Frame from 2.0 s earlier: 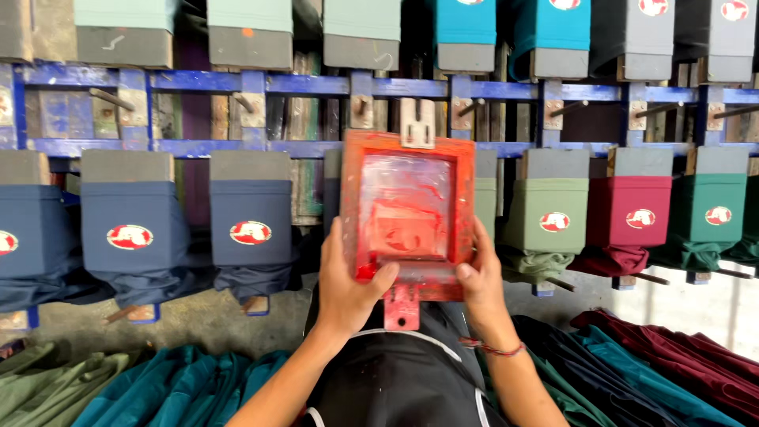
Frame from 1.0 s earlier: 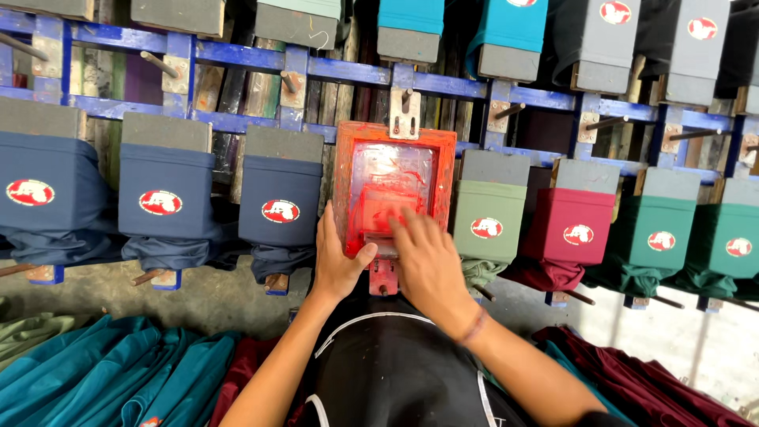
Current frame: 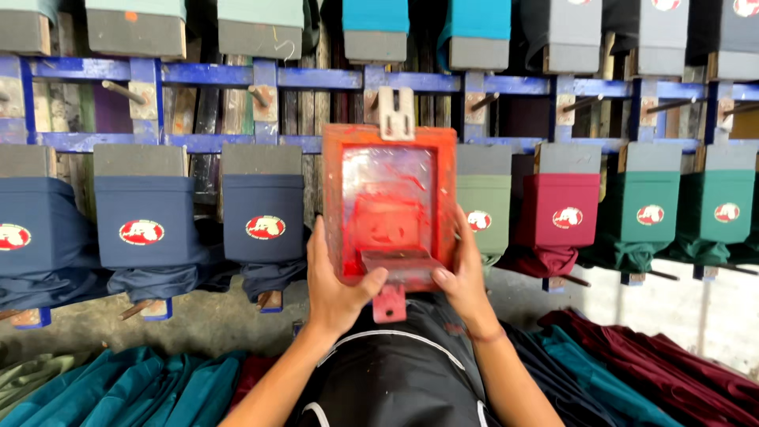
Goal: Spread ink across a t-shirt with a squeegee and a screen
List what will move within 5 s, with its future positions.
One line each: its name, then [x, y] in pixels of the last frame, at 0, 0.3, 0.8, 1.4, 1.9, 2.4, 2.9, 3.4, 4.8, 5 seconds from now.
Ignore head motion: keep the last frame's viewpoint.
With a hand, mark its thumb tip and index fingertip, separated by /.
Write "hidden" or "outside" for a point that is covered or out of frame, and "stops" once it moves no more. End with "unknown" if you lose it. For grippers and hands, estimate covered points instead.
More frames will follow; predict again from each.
red wooden printing screen: [389, 206] [483, 210] [497, 203] [489, 201] [489, 198] [553, 211] [606, 197] [607, 196] [595, 197] [606, 194]
small dark squeegee: [401, 266] [489, 247] [507, 253] [487, 225] [504, 250] [566, 264] [617, 238] [620, 241] [610, 245] [617, 245]
left hand: [387, 280]/[319, 219] [490, 243]/[417, 206] [504, 260]/[427, 214] [495, 258]/[423, 210] [497, 263]/[422, 207] [565, 271]/[475, 214] [632, 238]/[537, 206] [622, 248]/[535, 207] [607, 254]/[527, 205] [616, 252]/[537, 207]
right hand: [432, 273]/[457, 201] [525, 241]/[537, 208] [538, 257]/[546, 193] [509, 228]/[495, 230] [504, 294]/[519, 204] [607, 261]/[603, 206] [645, 229]/[638, 188] [658, 242]/[645, 187] [641, 255]/[658, 192] [660, 241]/[649, 185]

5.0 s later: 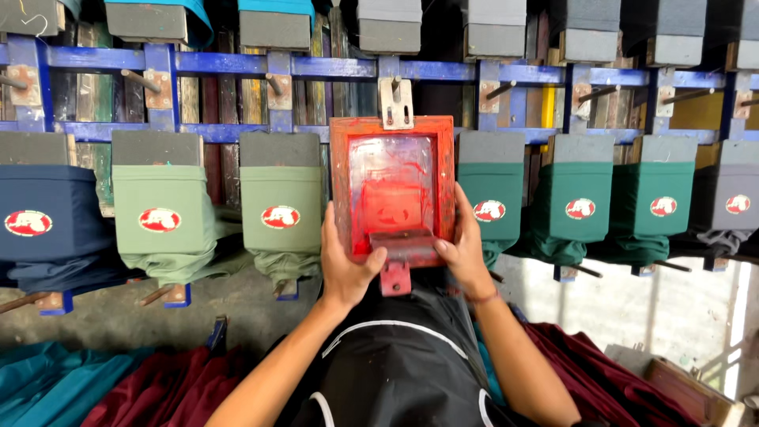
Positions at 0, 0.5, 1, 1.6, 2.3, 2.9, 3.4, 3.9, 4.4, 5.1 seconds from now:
red wooden printing screen: [393, 191] [512, 194] [508, 191] [506, 195] [517, 188] [615, 182] [626, 188] [610, 192] stops
small dark squeegee: [404, 247] [528, 229] [516, 238] [506, 208] [524, 244] [622, 223] [630, 235] [610, 205] [632, 213] [623, 231]
left hand: [386, 256]/[327, 205] [516, 226]/[441, 196] [513, 241]/[443, 200] [505, 252]/[438, 201] [518, 254]/[449, 202] [632, 218]/[551, 188] [612, 236]/[537, 199] [608, 242]/[539, 203] [604, 235]/[539, 199] [591, 227]/[542, 198]
right hand: [438, 244]/[457, 181] [558, 208]/[551, 177] [553, 230]/[557, 183] [521, 213]/[503, 211] [567, 243]/[568, 182] [657, 210]/[651, 174] [661, 245]/[687, 178] [625, 218]/[626, 213] [626, 228]/[644, 214] [641, 223]/[620, 230]

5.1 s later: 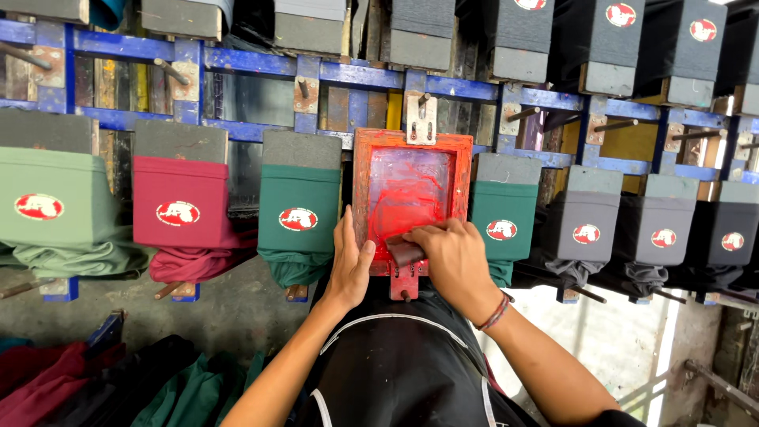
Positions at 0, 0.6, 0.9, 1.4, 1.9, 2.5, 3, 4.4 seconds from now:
red wooden printing screen: [410, 203] [410, 204] [409, 202] [413, 205] [524, 227] [527, 212] [528, 212] [630, 222]
small dark squeegee: [416, 248] [417, 213] [410, 253] [420, 261] [531, 274] [532, 260] [522, 226] [633, 262]
left hand: [372, 241]/[348, 206] [385, 252]/[348, 208] [405, 276]/[347, 206] [407, 280]/[348, 208] [529, 276]/[455, 224] [532, 270]/[457, 214] [529, 279]/[457, 215] [639, 269]/[561, 224]
right hand: [431, 241]/[412, 247] [434, 219]/[410, 206] [426, 264]/[404, 252] [441, 270]/[472, 207] [568, 262]/[570, 228] [566, 252]/[569, 210] [538, 230]/[524, 226] [660, 267]/[669, 214]

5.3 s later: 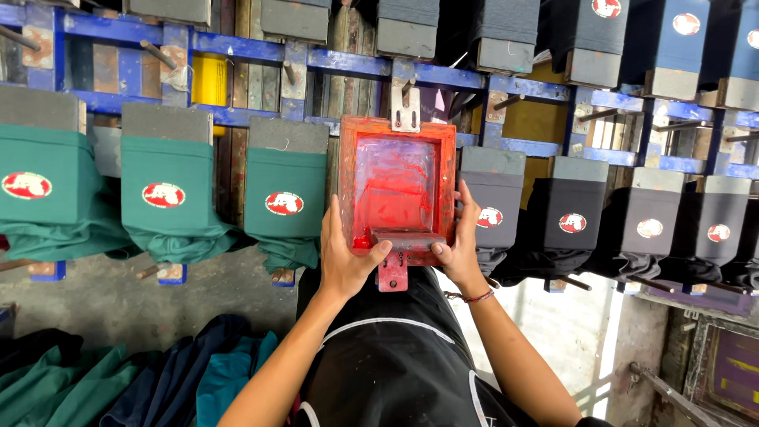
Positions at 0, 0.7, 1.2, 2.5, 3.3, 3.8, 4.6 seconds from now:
red wooden printing screen: [397, 191] [392, 187] [393, 187] [512, 201] [509, 198] [508, 199] [613, 217]
small dark squeegee: [406, 241] [395, 211] [400, 239] [517, 246] [509, 245] [505, 249] [622, 250]
left hand: [392, 253]/[335, 195] [386, 252]/[329, 195] [387, 250]/[332, 193] [513, 247]/[447, 202] [508, 248]/[441, 201] [510, 262]/[443, 202] [635, 248]/[546, 208]
right hand: [431, 249]/[465, 182] [409, 215]/[394, 212] [428, 245]/[464, 192] [546, 245]/[560, 195] [510, 267]/[508, 224] [514, 261]/[502, 242] [656, 247]/[641, 217]

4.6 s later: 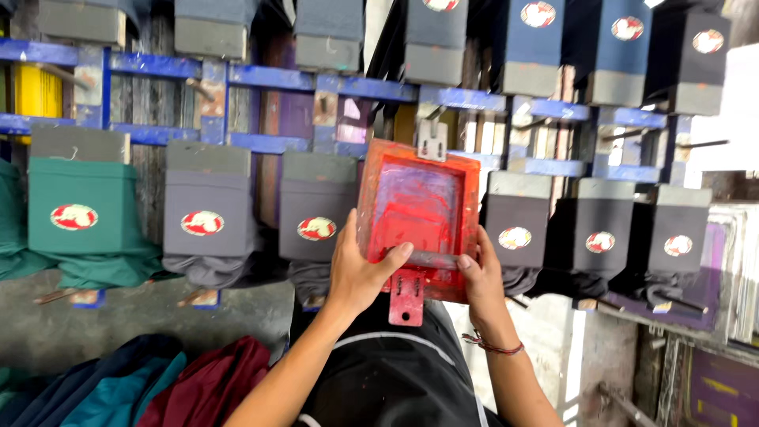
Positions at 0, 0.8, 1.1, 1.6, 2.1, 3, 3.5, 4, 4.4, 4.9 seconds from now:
red wooden printing screen: [417, 221] [429, 209] [430, 209] [425, 219] [482, 236] [539, 226] [538, 220] [540, 218] [545, 220] [629, 239]
small dark squeegee: [425, 259] [435, 261] [432, 225] [434, 269] [489, 286] [549, 273] [547, 264] [543, 246] [559, 271] [640, 281]
left hand: [410, 256]/[352, 212] [424, 269]/[363, 213] [425, 275]/[365, 213] [418, 273]/[360, 221] [486, 290]/[417, 225] [538, 279]/[470, 227] [536, 272]/[469, 225] [543, 280]/[474, 224] [541, 281]/[471, 224] [642, 273]/[558, 231]
right hand: [456, 254]/[472, 221] [429, 300]/[451, 228] [443, 229]/[430, 223] [458, 272]/[492, 216] [525, 282]/[533, 231] [584, 275]/[590, 221] [574, 265]/[590, 218] [554, 249]/[542, 249] [577, 299]/[603, 221] [682, 280]/[665, 244]

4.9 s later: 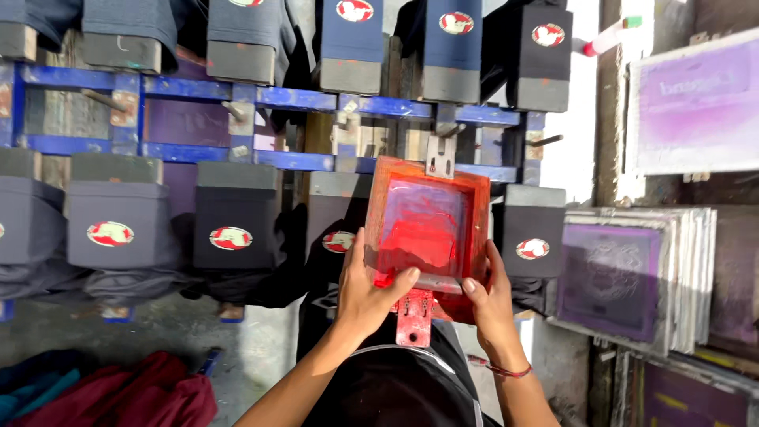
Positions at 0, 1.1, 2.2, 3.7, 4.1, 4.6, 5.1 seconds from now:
red wooden printing screen: [426, 237] [455, 225] [479, 229] [562, 228] [555, 235] [636, 220] [696, 168]
small dark squeegee: [429, 282] [466, 271] [491, 285] [559, 275] [566, 285] [663, 271] [741, 210]
left hand: [413, 273]/[358, 230] [451, 269]/[385, 224] [483, 293]/[407, 235] [566, 285]/[489, 232] [555, 288]/[488, 238] [673, 276]/[578, 234] outside/[641, 201]
right hand: [467, 280]/[488, 243] [455, 304]/[486, 227] [526, 291]/[534, 226] [570, 279]/[553, 273] [596, 282]/[602, 233] [681, 254]/[665, 211] [745, 187]/[716, 147]

